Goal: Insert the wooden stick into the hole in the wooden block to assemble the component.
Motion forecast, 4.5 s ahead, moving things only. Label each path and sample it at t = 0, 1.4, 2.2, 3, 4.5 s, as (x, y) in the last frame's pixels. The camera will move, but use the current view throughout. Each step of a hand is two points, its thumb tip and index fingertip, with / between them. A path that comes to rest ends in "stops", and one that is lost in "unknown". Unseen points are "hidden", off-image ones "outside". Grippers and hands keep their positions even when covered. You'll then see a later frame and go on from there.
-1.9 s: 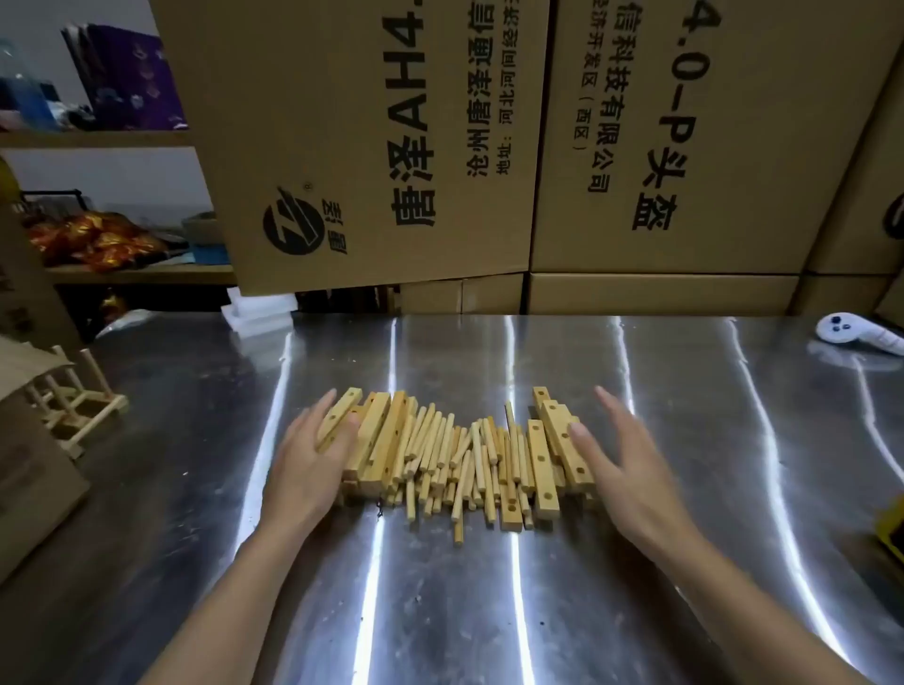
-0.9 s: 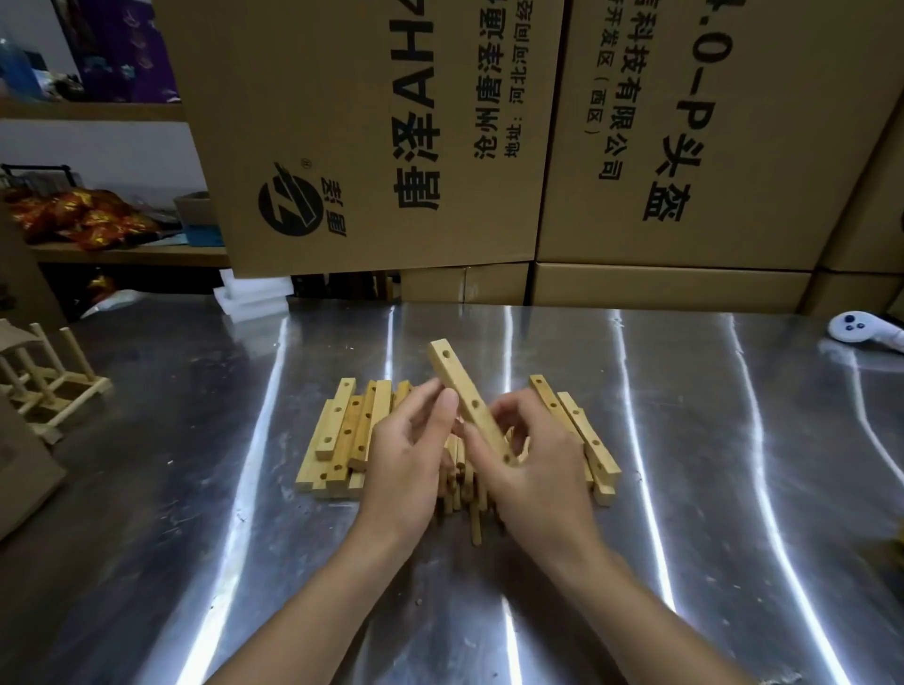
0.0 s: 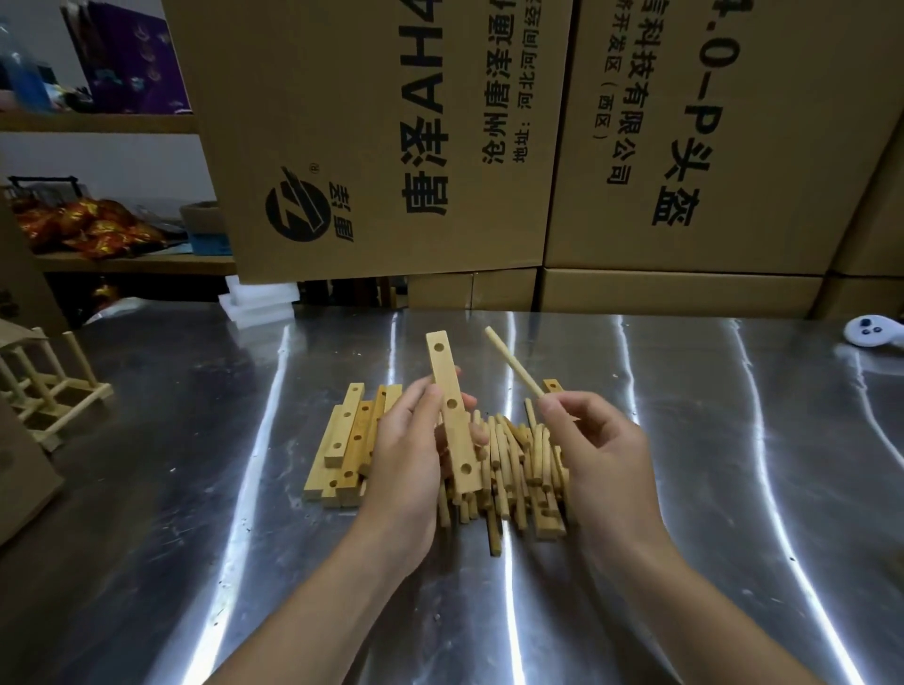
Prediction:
pale wooden block with three holes: (453, 408) (498, 440) (500, 423) (471, 487) (464, 480)
round wooden stick: (520, 367) (580, 407) (576, 407) (527, 428) (502, 439)
left hand: (436, 384)/(473, 376) (501, 406)/(528, 391) (501, 415)/(514, 370) (513, 425)/(520, 356) (506, 502)/(529, 415)
right hand: (546, 398)/(538, 408) (548, 410)/(558, 398) (558, 399)/(550, 399) (530, 427)/(530, 455) (507, 434)/(543, 491)

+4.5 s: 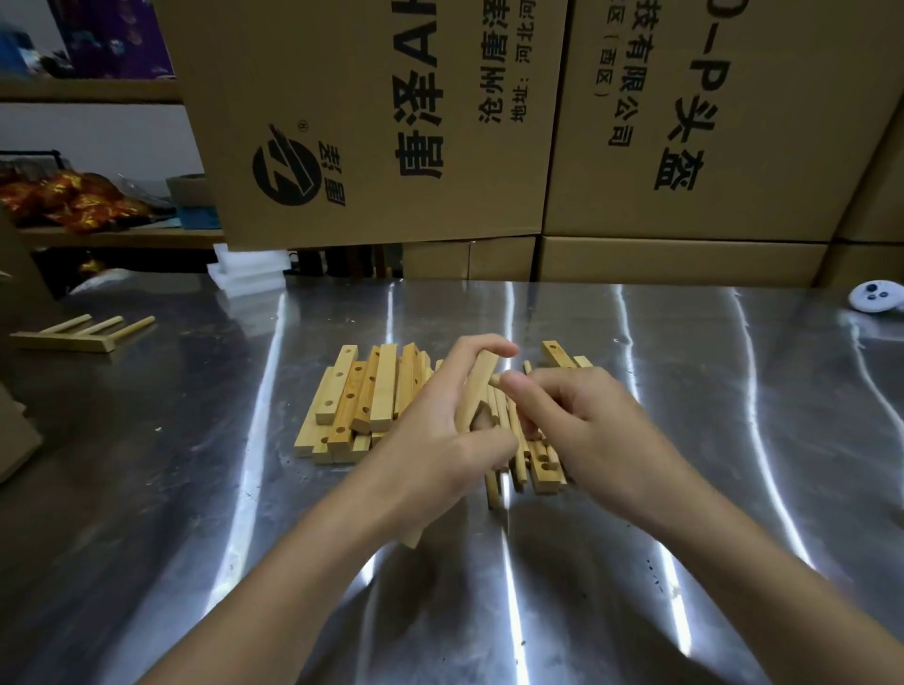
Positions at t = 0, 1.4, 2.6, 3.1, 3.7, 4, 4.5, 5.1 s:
pale wooden block with three holes: (459, 424) (422, 416) (415, 407) (430, 408) (444, 416) stops
round wooden stick: (500, 383) (426, 298) (405, 290) (433, 300) (523, 341) (533, 350) stops
round wooden stick: hidden hidden (483, 386) (508, 403) (506, 420) (479, 418) (509, 428) hidden
left hand: (504, 445)/(529, 356) (415, 343)/(441, 354) (450, 337)/(448, 352) (427, 340)/(480, 335) (457, 340)/(497, 358) (456, 338)/(508, 361) (463, 344)/(503, 371) (454, 336)/(495, 373)
right hand: (505, 376)/(543, 437) (516, 435)/(526, 394) (499, 406)/(492, 385) (497, 411)/(503, 403) (481, 425)/(474, 419) (486, 422)/(480, 439) (473, 419)/(470, 443) (471, 398)/(467, 455)

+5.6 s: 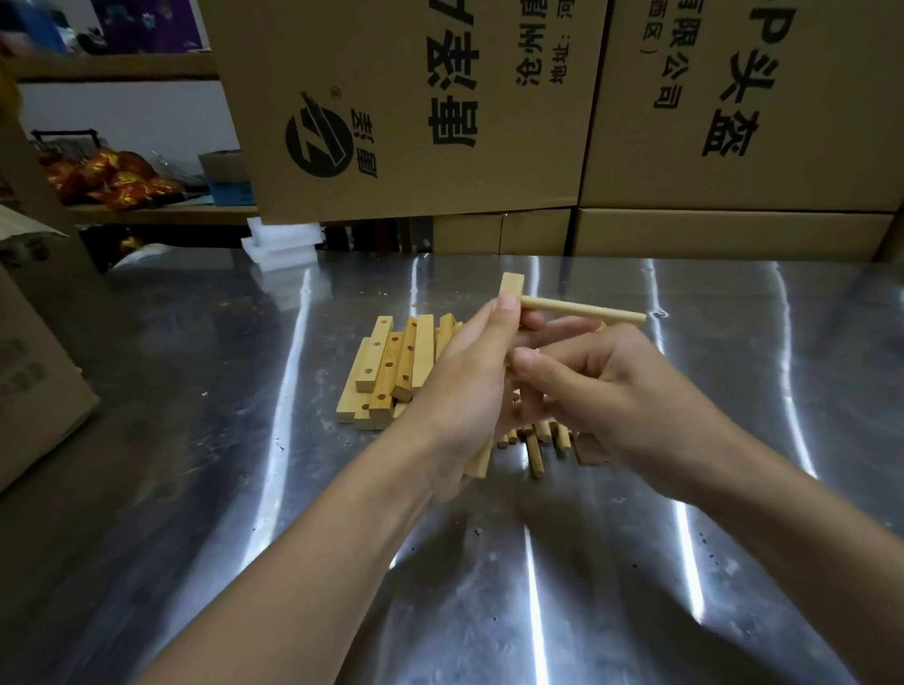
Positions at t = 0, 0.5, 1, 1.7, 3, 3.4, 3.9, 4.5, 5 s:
pale wooden block with three holes: (499, 374) (474, 366) (460, 373) (465, 378) (465, 365) (457, 375) (474, 380) (453, 356) (457, 355)
round wooden stick: (583, 309) (531, 275) (494, 279) (501, 283) (494, 261) (487, 274) (521, 282) (501, 261) (515, 272)
round wooden stick: hidden (541, 348) (513, 345) (518, 348) (524, 324) (507, 334) (538, 350) (515, 322) (525, 334)
round wooden stick: hidden hidden hidden hidden (545, 350) (515, 356) (534, 349) (529, 396) (535, 407)
left hand: (507, 293)/(542, 336) (444, 283)/(501, 315) (431, 298)/(479, 326) (443, 303)/(488, 335) (505, 299)/(491, 309) (503, 315)/(507, 320) (526, 325)/(523, 326) (448, 292)/(479, 318) (460, 288)/(489, 316)
right hand: (516, 353)/(512, 413) (614, 302)/(566, 354) (588, 391)/(626, 411) (568, 391)/(600, 428) (551, 362)/(535, 380) (518, 389)/(518, 416) (525, 374)/(516, 383) (519, 398)/(532, 404) (511, 416)/(513, 409)

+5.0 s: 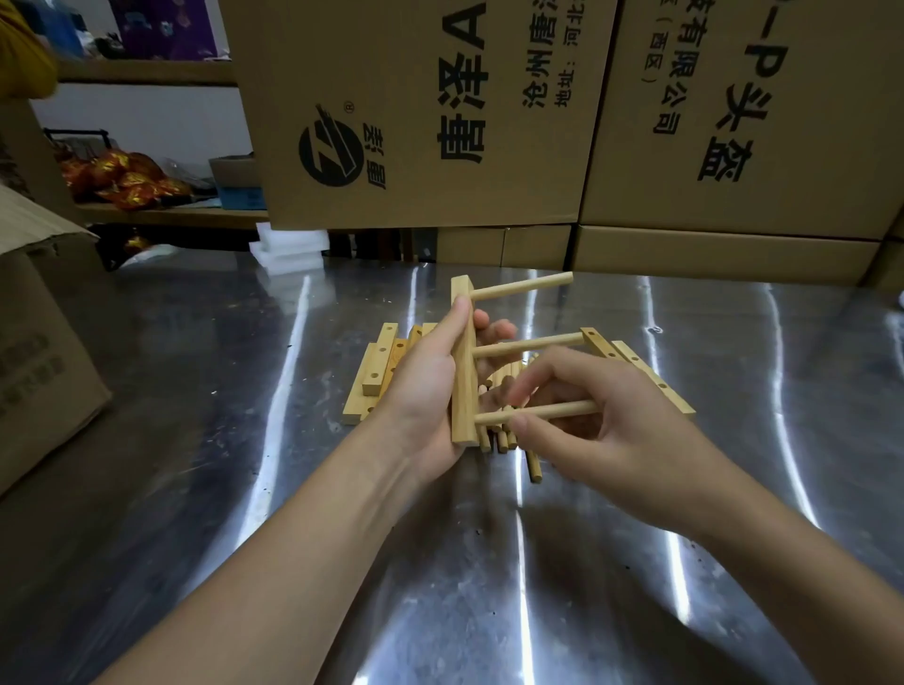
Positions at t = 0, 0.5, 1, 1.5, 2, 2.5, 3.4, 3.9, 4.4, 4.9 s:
pale wooden block with three holes: (463, 362) (465, 356) (472, 355) (473, 355) (485, 360) (492, 369) (480, 376) (479, 371) (500, 361) (529, 330)
round wooden stick: (521, 285) (533, 284) (539, 293) (537, 289) (555, 300) (556, 306) (506, 285) (506, 279) (529, 264) (475, 254)
round wooden stick: (528, 345) (534, 345) (535, 354) (537, 351) (549, 363) (555, 367) (532, 338) (536, 335) (558, 332) (541, 271)
round wooden stick: (537, 412) (531, 422) (518, 425) (507, 423) (505, 428) (514, 435) (537, 416) (534, 423) (551, 416) (603, 285)
left hand: (468, 299)/(495, 326) (472, 290)/(500, 319) (485, 291)/(502, 318) (477, 289)/(499, 323) (490, 298)/(509, 334) (496, 308)/(519, 342) (451, 309)/(487, 334) (450, 303)/(487, 327) (470, 295)/(513, 328) (503, 313)/(489, 309)
right hand: (514, 420)/(517, 414) (499, 421)/(491, 424) (492, 415)/(475, 427) (505, 379)/(531, 449) (508, 377)/(556, 459) (513, 380)/(562, 461) (619, 302)/(649, 382) (551, 346)/(593, 357) (573, 346)/(614, 368) (536, 374)/(625, 251)

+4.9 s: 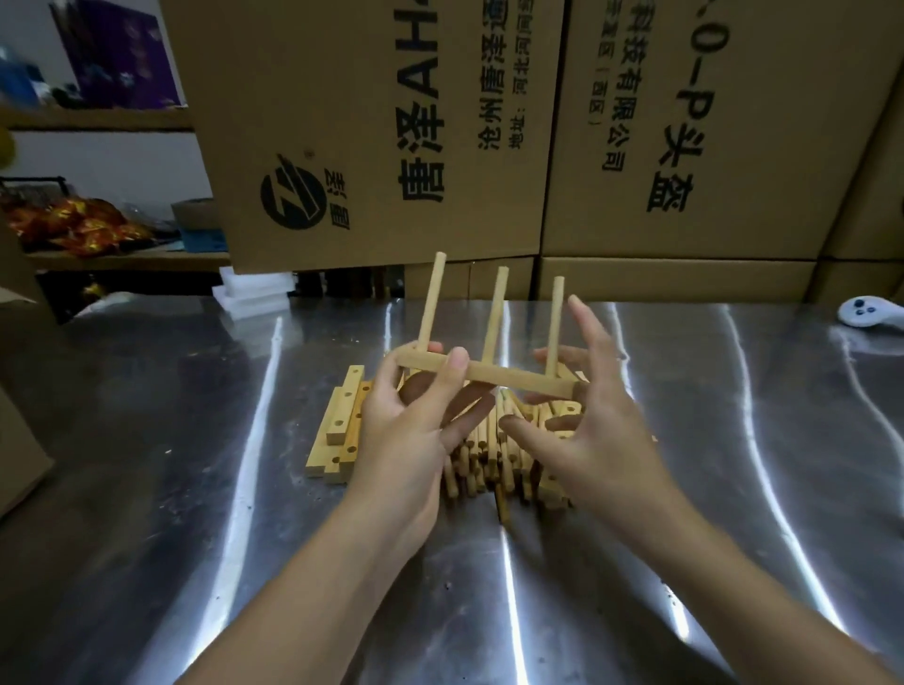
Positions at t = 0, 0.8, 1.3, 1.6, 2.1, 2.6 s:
pale wooden block with three holes: (487, 373) (502, 425) (507, 432) (502, 430) (488, 435) (487, 448)
round wooden stick: (431, 301) (433, 367) (437, 372) (434, 370) hidden hidden
round wooden stick: (496, 315) (496, 366) (502, 372) (499, 369) (476, 370) (479, 382)
round wooden stick: (555, 326) (557, 367) (566, 375) (565, 373) (544, 371) (546, 384)
left hand: (460, 358)/(448, 353) (457, 446)/(449, 305) (454, 455)/(451, 324) (459, 448)/(451, 307) (482, 446)/(466, 312) (473, 455)/(477, 327)
right hand: (497, 417)/(572, 294) (540, 442)/(548, 303) (562, 458)/(557, 323) (561, 456)/(556, 319) (530, 461)/(535, 303) (539, 475)/(535, 331)

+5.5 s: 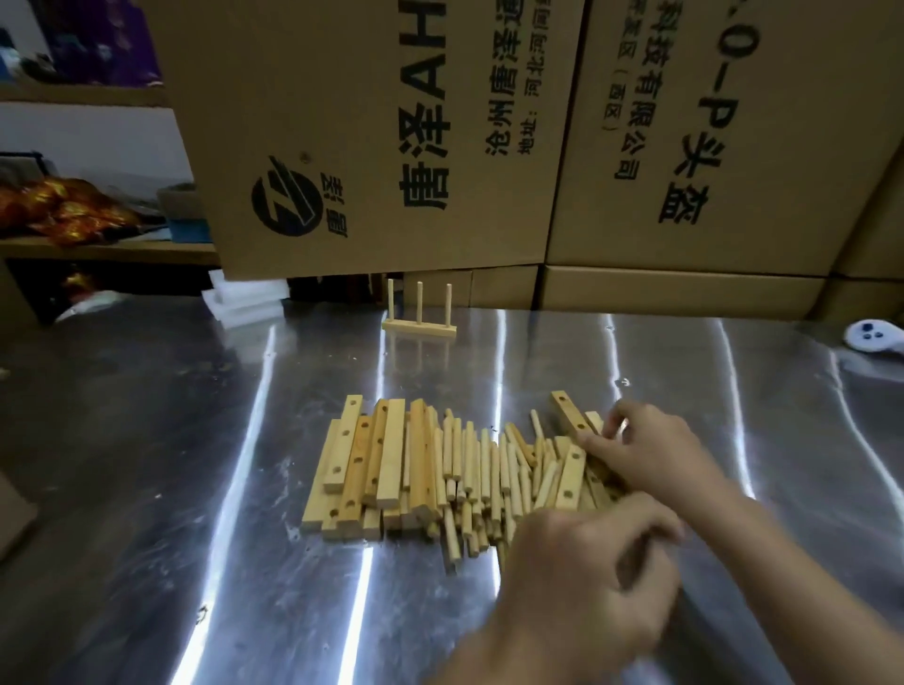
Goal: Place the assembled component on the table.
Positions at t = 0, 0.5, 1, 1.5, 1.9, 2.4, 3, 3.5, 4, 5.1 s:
orange-toned wooden block with three holes: (420, 456) (420, 456) (420, 456) (420, 456) (420, 456) (408, 451) (405, 389) (402, 404) (435, 424) (435, 437)
round wooden stick: hidden hidden hidden hidden hidden hidden (499, 434) (541, 385) (581, 436) (530, 443)
left hand: (595, 473)/(605, 465) (402, 436)/(416, 426) (440, 453)/(415, 443) (447, 456)/(413, 435) (451, 502)/(438, 408) (421, 452)/(417, 413) (376, 407)/(370, 406) (433, 426)/(429, 384) (454, 416)/(455, 404) (445, 423)/(437, 386)
right hand: (574, 431)/(610, 441) (544, 456)/(596, 489) (569, 454)/(600, 485) (486, 433)/(510, 457) (449, 449)/(455, 395) (446, 476)/(449, 386) (472, 456)/(489, 391) (578, 352)/(507, 396) (605, 406)/(544, 445) (537, 436)/(521, 439)

